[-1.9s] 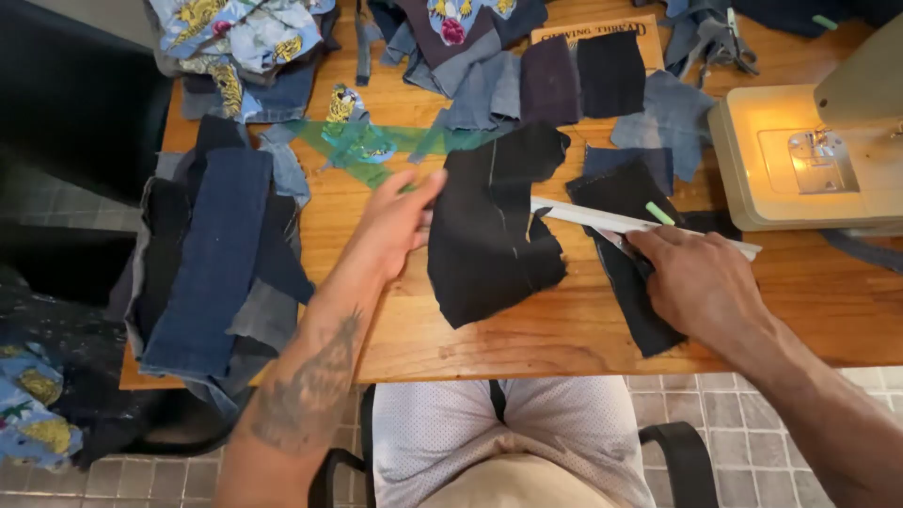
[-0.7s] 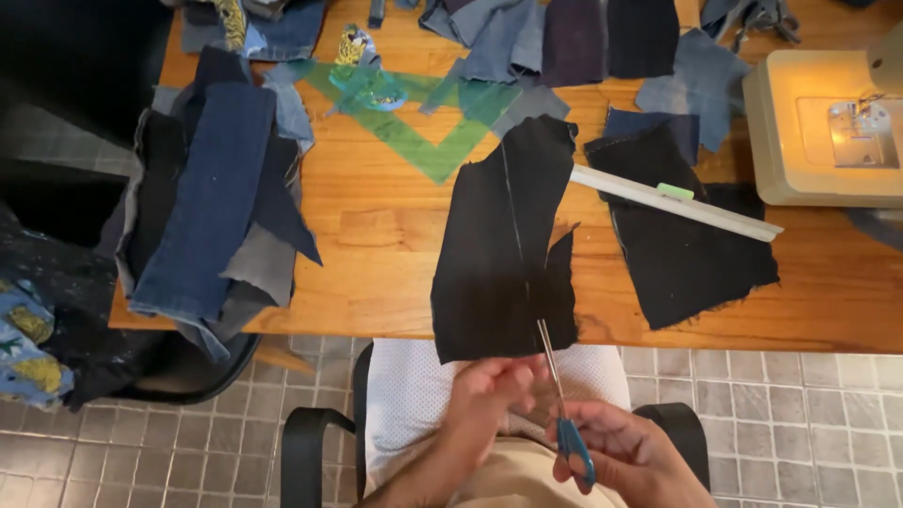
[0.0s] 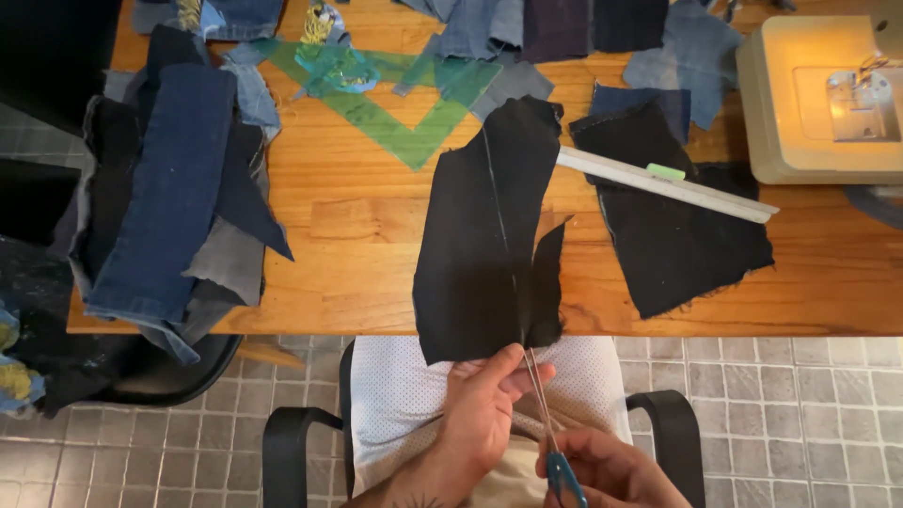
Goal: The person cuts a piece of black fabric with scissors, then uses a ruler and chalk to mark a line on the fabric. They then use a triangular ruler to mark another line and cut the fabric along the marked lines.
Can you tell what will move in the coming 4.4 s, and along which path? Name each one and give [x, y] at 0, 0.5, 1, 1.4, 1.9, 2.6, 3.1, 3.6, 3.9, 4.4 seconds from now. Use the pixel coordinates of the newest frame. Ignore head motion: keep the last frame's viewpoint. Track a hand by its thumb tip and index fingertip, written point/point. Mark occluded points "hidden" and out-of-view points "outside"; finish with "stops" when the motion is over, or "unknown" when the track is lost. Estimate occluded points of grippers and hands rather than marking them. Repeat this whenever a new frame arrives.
black fabric piece: [484, 237] [485, 237] [489, 239] [490, 240] [493, 242] [500, 251] [502, 257] [503, 258] [505, 260] [504, 252]
blue-handled scissors: [550, 437] [548, 425] [540, 397] [542, 394] [541, 378] [545, 362] [543, 350] [546, 334] [550, 325] [548, 321]
left hand: [520, 348]/[522, 340] [518, 343]/[519, 326] [523, 347]/[505, 383] [522, 346]/[526, 380] [522, 355]/[533, 373] [521, 371]/[508, 346] [521, 379]/[514, 356] [524, 380]/[523, 365] [528, 389]/[538, 368] [516, 363]/[522, 349]
right hand: [566, 487]/[542, 450] [556, 472]/[538, 438] [552, 436]/[525, 403] [546, 433]/[524, 402] [547, 416]/[528, 383] [553, 398]/[535, 369] [543, 390]/[533, 360] [548, 373]/[533, 346] [554, 367]/[543, 333] [555, 364]/[537, 336]

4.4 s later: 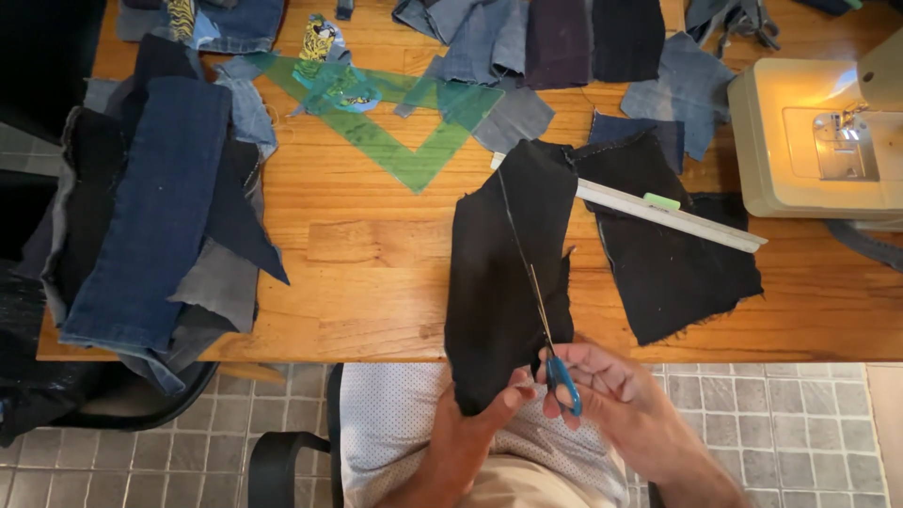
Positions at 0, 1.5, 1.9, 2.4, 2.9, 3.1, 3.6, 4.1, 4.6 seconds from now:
left hand: [517, 390]/[521, 374] [480, 296]/[454, 292] [514, 292]/[471, 267] [520, 300]/[490, 269] [520, 301]/[489, 264] [521, 303]/[490, 276] [524, 314]/[490, 281] [524, 315]/[512, 294] [526, 291]/[512, 273]
right hand: [558, 393]/[539, 363] [558, 391]/[537, 365] [551, 401]/[534, 364] [555, 378]/[529, 358] [544, 388]/[529, 358] [548, 377]/[526, 355] [544, 380]/[527, 354] stops

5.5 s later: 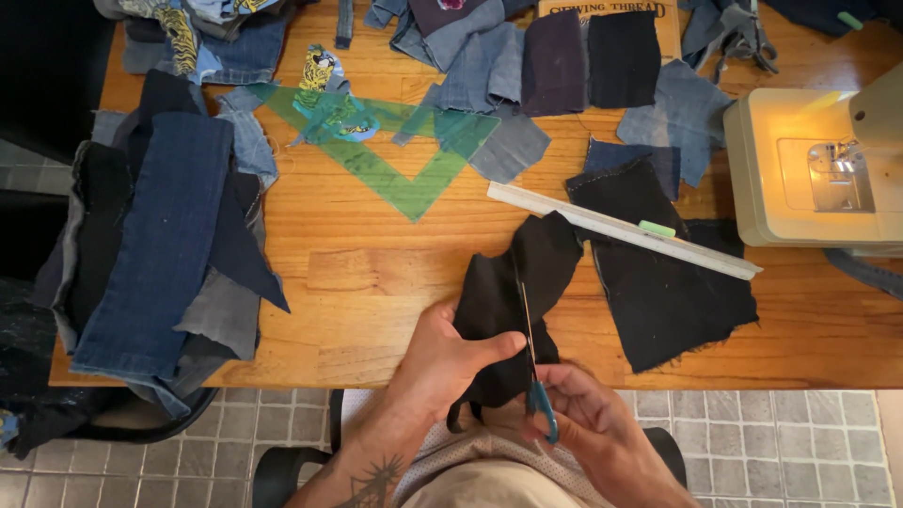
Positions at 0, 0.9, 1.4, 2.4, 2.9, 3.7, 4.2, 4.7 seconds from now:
black fabric piece: [498, 315] [495, 340] [495, 344] [496, 343] [495, 343] [499, 341] [501, 339] [503, 332]
blue-handled scissors: [533, 370] [536, 376] [538, 367] [538, 360] [539, 359] [550, 344] [552, 341] [555, 335]
left hand: [523, 338]/[513, 318] [522, 314]/[514, 293] [524, 321]/[506, 299] [523, 300]/[513, 290] [524, 293]/[517, 295] [535, 296]/[529, 298] [536, 284]/[522, 281] [531, 262]/[524, 259]
right hand: [537, 413]/[522, 378] [541, 425]/[526, 383] [541, 412]/[527, 374] [544, 406]/[525, 370] [544, 413]/[527, 369] [556, 397]/[541, 352] [562, 397]/[545, 355] [569, 394]/[548, 350]

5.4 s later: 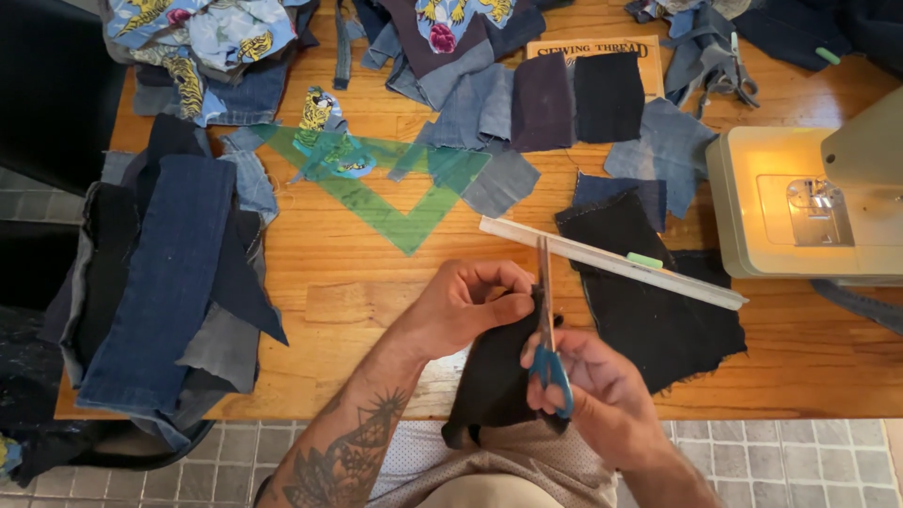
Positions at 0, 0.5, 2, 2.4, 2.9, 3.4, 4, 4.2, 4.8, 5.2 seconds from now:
black fabric piece: [499, 368] [480, 307] [453, 320] [432, 306] [482, 312] [504, 344] [482, 352] stops
blue-handled scissors: [546, 339] [531, 323] [569, 328] [551, 354] [581, 339] [644, 319] [662, 330] stops
long white ruler: [612, 262] [612, 262] [612, 262] [612, 262] [612, 262] [612, 262] [595, 265] [554, 305] [546, 272] [519, 285]
green triangular ruler: [387, 178] [387, 178] [387, 178] [387, 178] [387, 178] [387, 178] [367, 183] [337, 211] [354, 193] [355, 181]
blue, purple and black patchwork strip: [542, 103] [542, 103] [542, 103] [542, 103] [542, 103] [542, 103] [542, 117] [536, 130] [539, 123] [539, 123]
left hand: [528, 304]/[525, 302] [474, 180]/[485, 172] [421, 237]/[409, 239] [505, 240]/[526, 210] [486, 395]/[514, 336] [469, 408]/[508, 330] [505, 222]/[491, 230] [449, 270]/[445, 269] [433, 250]/[443, 227] [396, 273]/[401, 245]
right hand: [553, 392]/[541, 346] [531, 366]/[532, 321] [564, 372]/[563, 329] [553, 389]/[553, 342] [567, 386]/[575, 344] [674, 366]/[664, 322] [640, 248]/[628, 243] [629, 257]/[621, 247] [633, 265]/[593, 241] [580, 300]/[581, 294]

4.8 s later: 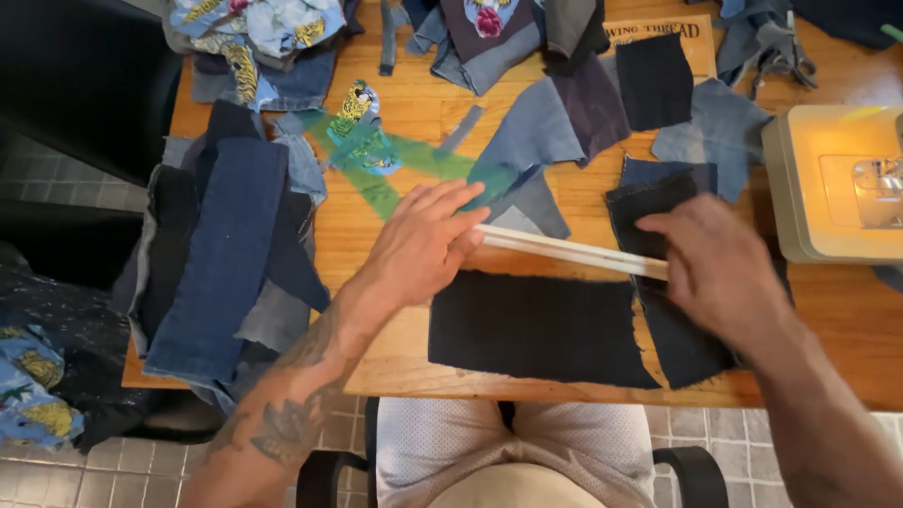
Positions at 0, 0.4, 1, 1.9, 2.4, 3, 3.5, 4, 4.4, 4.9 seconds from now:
long white ruler: [593, 255] [565, 266] [541, 307] [507, 327] [505, 329] [506, 332] [500, 326] [508, 324] stops
light green chalk: hidden hidden hidden hidden hidden hidden hidden [522, 300] [507, 301] [502, 311]
left hand: [480, 232]/[488, 211] [448, 252]/[449, 226] [446, 329]/[432, 282] [413, 342]/[395, 312] [408, 338]/[392, 322] [408, 340]/[392, 325] [408, 337]/[391, 325] stops
right hand: [685, 249]/[643, 223] [631, 282]/[631, 276] [604, 317]/[604, 309] [570, 336]/[572, 326] [566, 337]/[569, 325] [565, 343]/[567, 328] [627, 310]/[600, 282] [525, 320]/[535, 310] [516, 312]/[508, 306] [512, 318]/[507, 320]

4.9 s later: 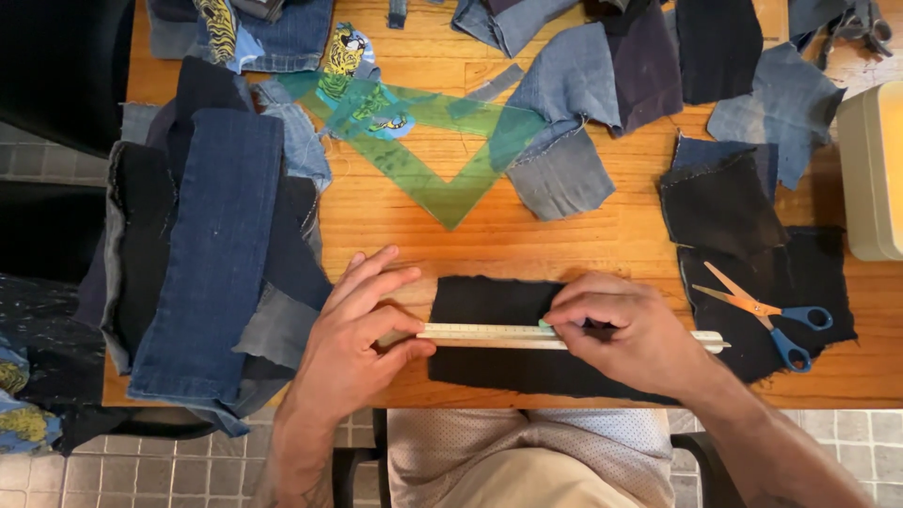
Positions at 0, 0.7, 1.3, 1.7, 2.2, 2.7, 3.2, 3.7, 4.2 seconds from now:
long white ruler: [559, 337] [580, 345] [692, 354] [689, 347] [722, 343] [717, 342] [727, 352] [532, 123] [454, 66]
light green chalk: [547, 323] [694, 254] [741, 303] [737, 304] [674, 321] [668, 319] [715, 296] [788, 254] [756, 249]
left hand: [435, 339]/[418, 333] [438, 341]/[419, 331] [545, 334]/[530, 327] [544, 330]/[534, 325] [548, 329]/[538, 323] [547, 329]/[538, 323] [553, 331]/[556, 312] [375, 163]/[379, 166] [330, 103]/[329, 100]
right hand: [552, 325]/[546, 327] [708, 259]/[712, 260] [759, 312]/[753, 302] [752, 314]/[749, 306] [671, 329]/[674, 306] [667, 326]/[656, 300] [716, 305]/[732, 280] [805, 265]/[806, 259] [762, 294]/[755, 283]

